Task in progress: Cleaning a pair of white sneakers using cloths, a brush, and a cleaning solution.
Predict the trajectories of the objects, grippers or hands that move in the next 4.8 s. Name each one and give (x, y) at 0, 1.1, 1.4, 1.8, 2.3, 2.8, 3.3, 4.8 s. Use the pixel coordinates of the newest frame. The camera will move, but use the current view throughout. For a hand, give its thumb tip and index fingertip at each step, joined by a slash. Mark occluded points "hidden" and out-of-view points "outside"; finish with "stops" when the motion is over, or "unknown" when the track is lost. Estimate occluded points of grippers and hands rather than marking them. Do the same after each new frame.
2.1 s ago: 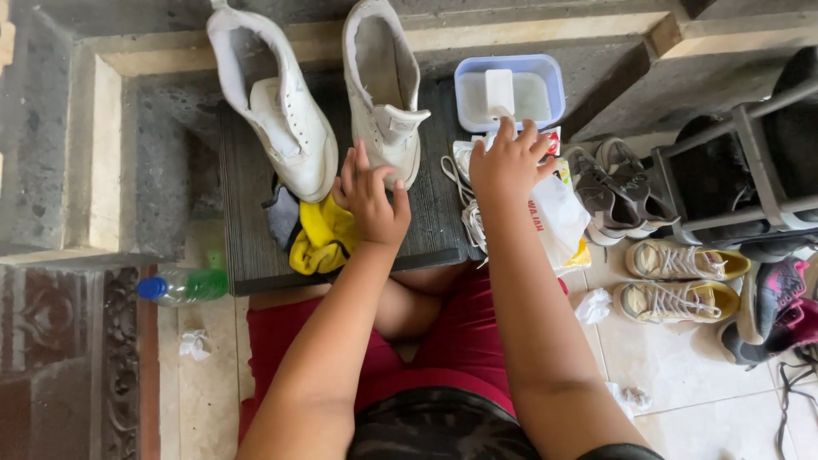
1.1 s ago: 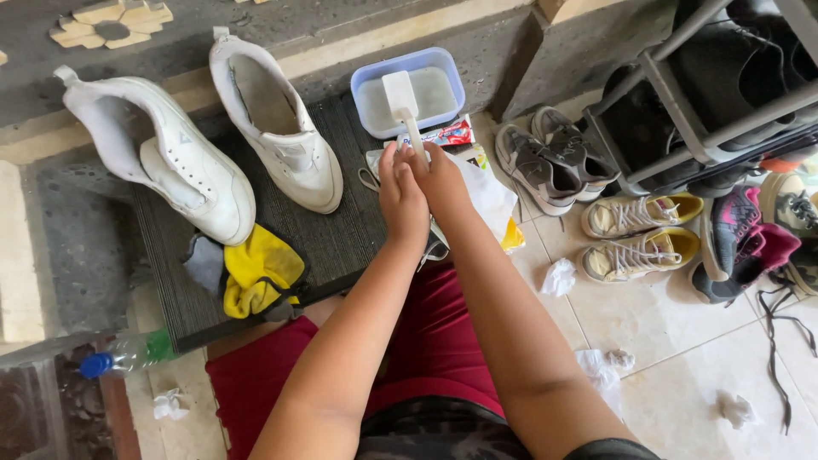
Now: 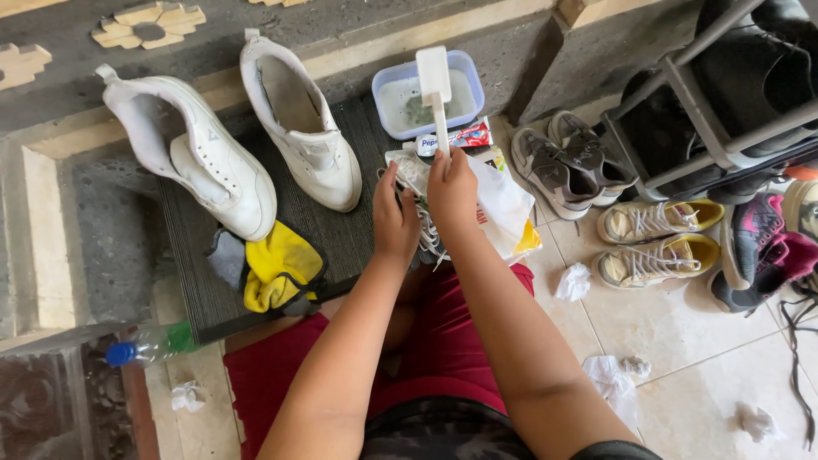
white long-handled scrub brush: (437, 105) (414, 109) (428, 113) (426, 112) (381, 139) (368, 143) (359, 151) (342, 163)
left hand: (402, 189)/(391, 163) (395, 189)/(383, 169) (392, 190)/(383, 169) (368, 189)/(357, 176) (328, 158)/(276, 136) (314, 157)/(261, 137) (354, 186)/(288, 170) (325, 187)/(267, 179)
right hand: (437, 155)/(440, 155) (434, 162)/(421, 170) (437, 161)/(409, 167) (436, 164)/(398, 161) (396, 189)/(360, 195) (389, 195)/(354, 204) (382, 201)/(349, 212) (373, 214)/(358, 231)

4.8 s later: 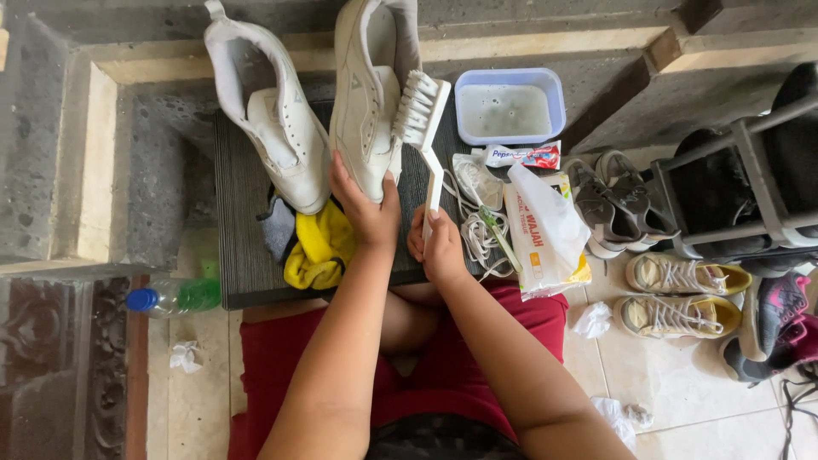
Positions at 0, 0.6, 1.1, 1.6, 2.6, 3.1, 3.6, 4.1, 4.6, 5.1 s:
white long-handled scrub brush: (426, 151) (418, 152) (413, 157) (430, 165) (438, 140) (443, 139) (402, 143) (378, 156) (371, 159) (361, 155)
white unlaced sneaker: (372, 92) (377, 89) (373, 94) (376, 94) (391, 97) (388, 103) (356, 109) (361, 104) (362, 99) (363, 95)
left hand: (389, 171)/(337, 150) (412, 166)/(346, 143) (412, 182)/(348, 149) (413, 175)/(356, 151) (427, 176)/(354, 142) (394, 174)/(393, 135) (415, 173)/(346, 146) (410, 178)/(364, 152) (410, 174)/(362, 151) (402, 168)/(365, 151)
right hand: (433, 209)/(412, 223) (428, 209)/(410, 224) (425, 220)/(411, 224) (437, 233)/(451, 200) (449, 214)/(460, 179) (456, 208)/(464, 177) (428, 215)/(435, 175) (415, 225)/(405, 184) (413, 223)/(397, 184) (404, 218)/(391, 184)

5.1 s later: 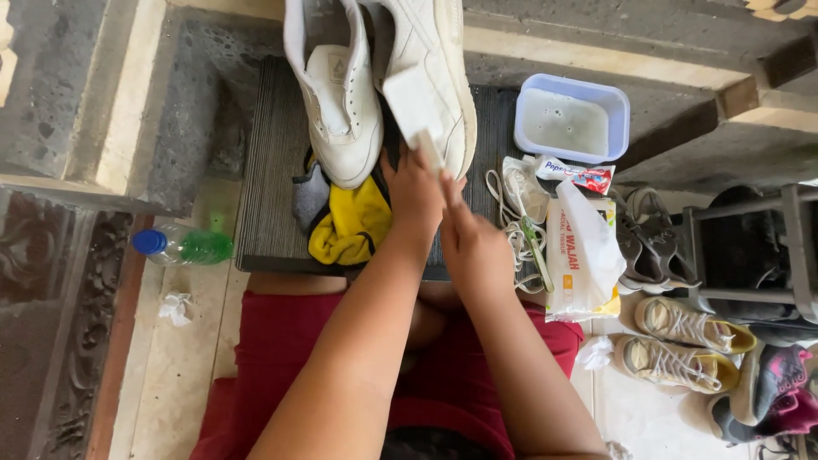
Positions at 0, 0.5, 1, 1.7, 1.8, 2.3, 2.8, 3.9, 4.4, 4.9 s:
white long-handled scrub brush: (423, 137) (438, 119) (453, 89) (423, 95) (429, 92) (451, 102) (448, 152) (434, 130) (459, 112) (466, 114)
left hand: (447, 160)/(415, 134) (438, 161)/(413, 131) (431, 152)/(414, 125) (426, 154)/(415, 128) (430, 157)/(413, 129) (433, 155)/(414, 131) (457, 166)/(416, 132) (453, 166)/(421, 136) (461, 177)/(423, 125) (465, 177)/(427, 126)
right hand: (452, 212)/(450, 173) (454, 202)/(461, 153) (457, 180)/(461, 114) (453, 188)/(438, 146) (451, 179)/(440, 132) (456, 180)/(463, 129) (458, 221)/(460, 170) (460, 201)/(449, 155) (472, 185)/(468, 134) (476, 186)/(476, 135)

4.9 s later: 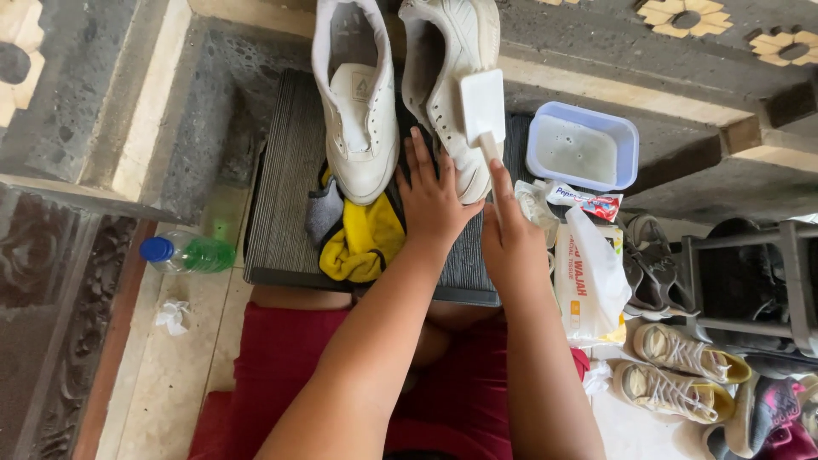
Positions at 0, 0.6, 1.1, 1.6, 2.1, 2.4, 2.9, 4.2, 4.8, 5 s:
white long-handled scrub brush: (487, 138) (466, 143) (481, 123) (503, 126) (504, 166) (501, 183) (508, 207) (461, 197) (459, 204) (489, 192)
white unlaced sneaker: (452, 92) (454, 92) (460, 90) (459, 93) (459, 96) (463, 96) (483, 100) (477, 92) stops
left hand: (476, 197)/(444, 146) (477, 195)/(447, 146) (475, 199)/(452, 140) (476, 199)/(453, 142) (477, 198)/(452, 140) (487, 197)/(449, 135) (484, 199)/(457, 135) (468, 185)/(429, 141) stops
right hand: (493, 209)/(496, 160) (483, 214)/(479, 165) (490, 198)/(489, 151) (507, 196)/(513, 149) (508, 232)/(516, 189) (502, 245)/(511, 203) (503, 266)/(512, 227) (478, 256)/(471, 223) (474, 266)/(467, 232) (490, 253)/(498, 214)

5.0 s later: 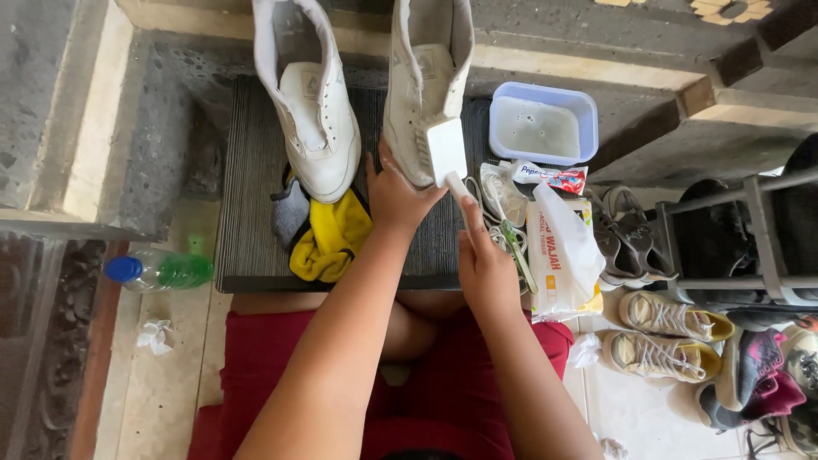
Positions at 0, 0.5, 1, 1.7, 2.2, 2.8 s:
white long-handled scrub brush: (452, 179) (474, 169) (477, 150) (460, 212) (447, 155) (435, 195)
white unlaced sneaker: (426, 84) (415, 80) (428, 87) (439, 82) (449, 83) (445, 77)
left hand: (450, 179)/(385, 132) (445, 174)/(408, 151) (463, 186)/(414, 161) (446, 178)/(403, 164) (446, 186)/(405, 162) (426, 179)/(388, 134)
right hand: (460, 238)/(462, 199) (474, 228)/(486, 186) (475, 213)/(489, 163) (456, 270)/(474, 226) (455, 223)/(458, 180) (441, 255)/(444, 215)

